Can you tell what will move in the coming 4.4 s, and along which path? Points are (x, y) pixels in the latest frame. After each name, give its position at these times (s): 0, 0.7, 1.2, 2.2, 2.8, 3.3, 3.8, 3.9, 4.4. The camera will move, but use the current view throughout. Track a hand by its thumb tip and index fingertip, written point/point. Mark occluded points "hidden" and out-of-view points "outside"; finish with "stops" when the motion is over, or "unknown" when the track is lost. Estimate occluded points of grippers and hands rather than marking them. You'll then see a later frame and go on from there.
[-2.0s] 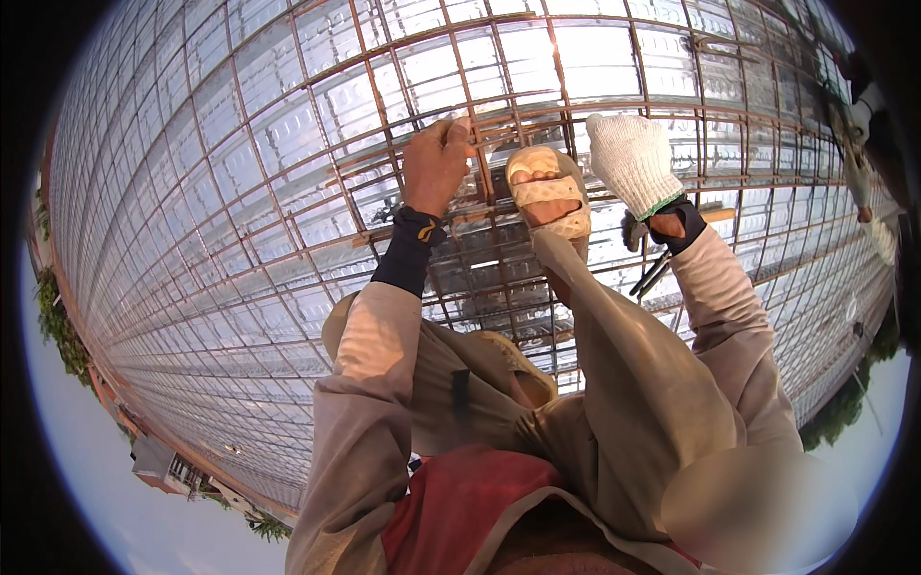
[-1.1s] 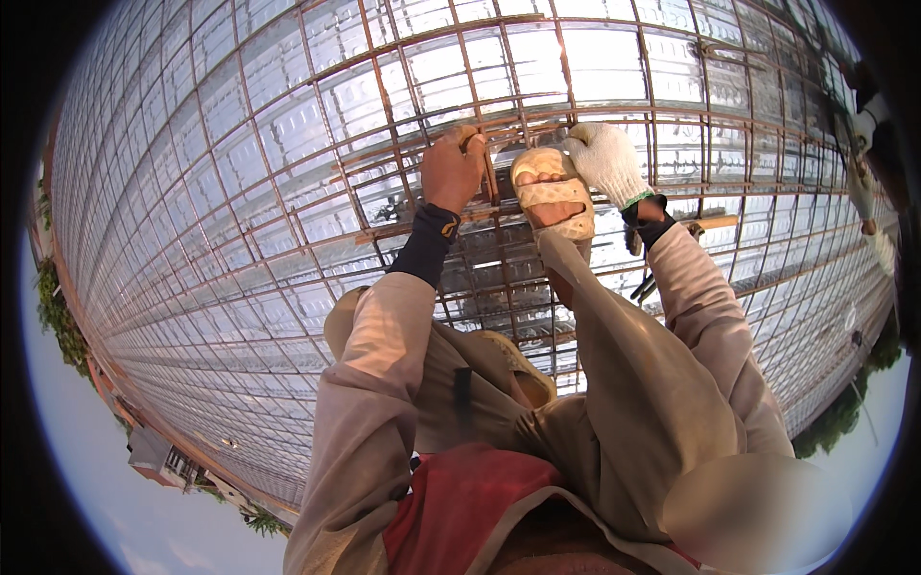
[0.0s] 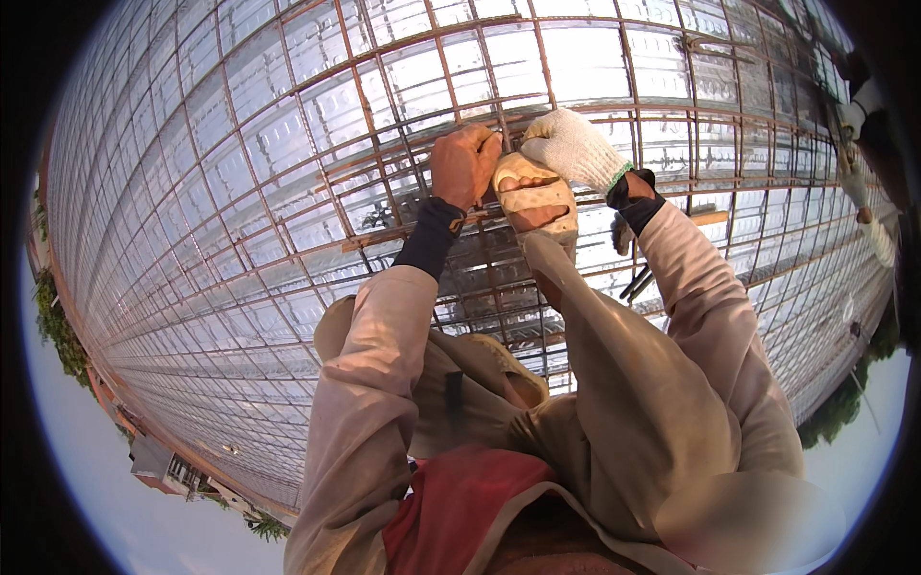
left hand: (501, 139)/(494, 140) (493, 119)/(489, 119) (492, 123)/(485, 123) (503, 129)/(499, 128) (504, 152)/(499, 127) (493, 143)/(487, 137) (484, 135)/(482, 137) (487, 130)/(484, 131) (435, 80)/(429, 89)
right hand: (526, 148)/(534, 149) (527, 136)/(535, 129) (536, 143)/(543, 137) (517, 134)/(532, 153) (489, 145)/(501, 138) (503, 128)/(513, 129) (516, 131)/(522, 132) (517, 140)/(524, 140) (520, 161)/(508, 143)

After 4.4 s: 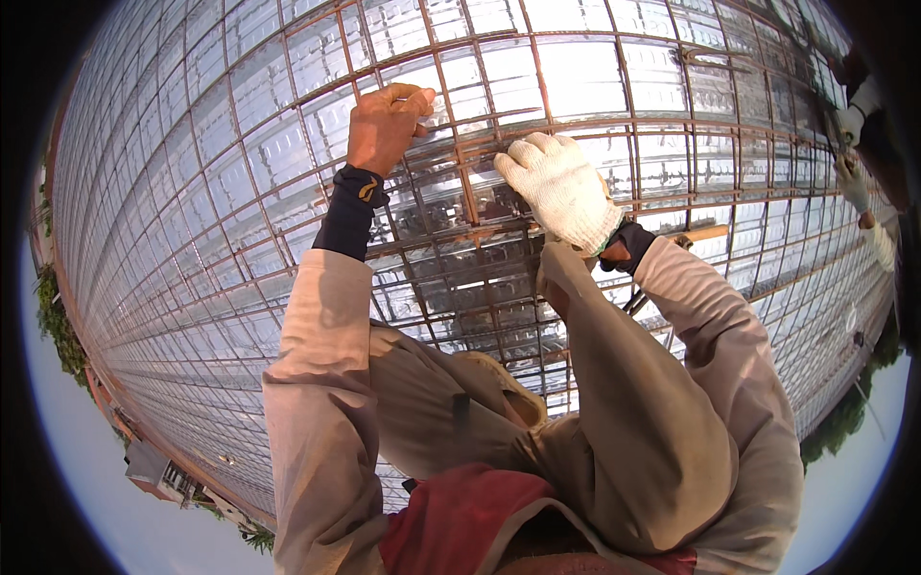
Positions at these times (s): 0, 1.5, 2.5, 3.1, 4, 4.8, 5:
dark metal tying pincers: hidden (663, 264) (578, 143) (506, 137) (557, 20) (553, 122) (529, 127)
left hand: (428, 96)/(423, 105) (281, 231)/(273, 229) (287, 215)/(284, 212) stops
right hand: (513, 177)/(501, 158) (587, 177)/(585, 186) (642, 172)/(603, 130) (528, 114)/(523, 100) (573, 49)/(574, 21) (586, 108)/(562, 80) (561, 131)/(532, 94)

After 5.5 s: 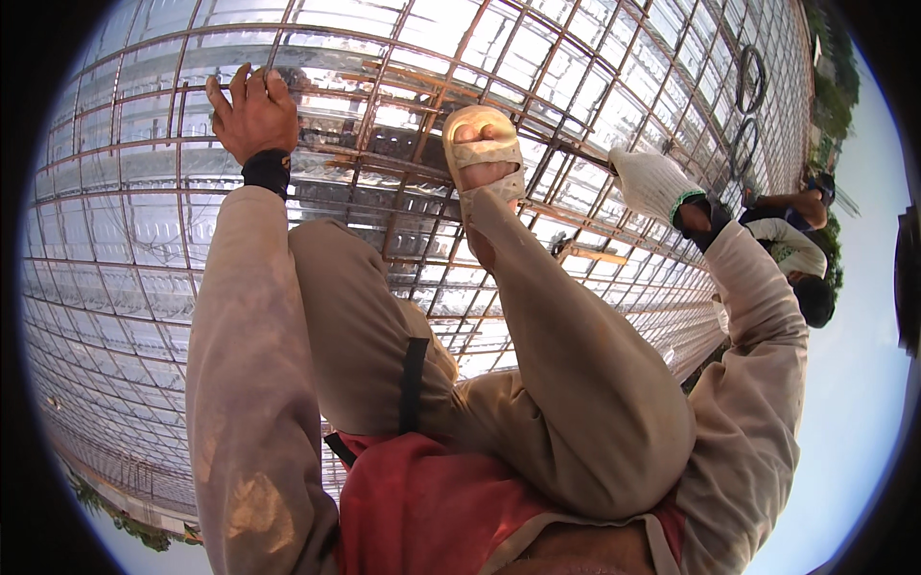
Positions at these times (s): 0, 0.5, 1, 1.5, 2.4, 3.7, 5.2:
dark metal tying pincers: (594, 160) (583, 172) (558, 187) (592, 191) (587, 190) (559, 188) (592, 186)
right hand: (620, 184)/(623, 172) (601, 201)/(614, 180) (567, 214)/(563, 222) (597, 205)/(592, 214) (585, 197)/(582, 207) (567, 209)/(553, 211) (597, 211)/(602, 194)

